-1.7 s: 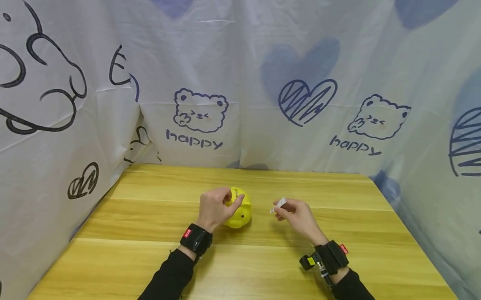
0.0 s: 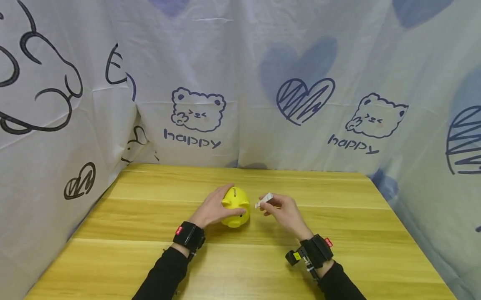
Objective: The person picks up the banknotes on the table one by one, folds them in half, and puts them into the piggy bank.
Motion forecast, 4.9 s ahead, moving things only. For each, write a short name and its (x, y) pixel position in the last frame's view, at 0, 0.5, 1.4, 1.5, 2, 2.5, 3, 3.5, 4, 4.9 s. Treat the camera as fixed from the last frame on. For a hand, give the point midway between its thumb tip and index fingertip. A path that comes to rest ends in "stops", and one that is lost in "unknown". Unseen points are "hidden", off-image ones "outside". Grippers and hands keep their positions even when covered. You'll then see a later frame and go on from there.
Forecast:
folded pale banknote: (264, 200) (259, 195) (254, 191) (253, 192) (250, 190) (246, 189) (242, 187) (240, 187) (238, 185) (236, 186)
right hand: (257, 200) (252, 194) (247, 191) (246, 191) (243, 190) (240, 189) (238, 186) (235, 187) stops

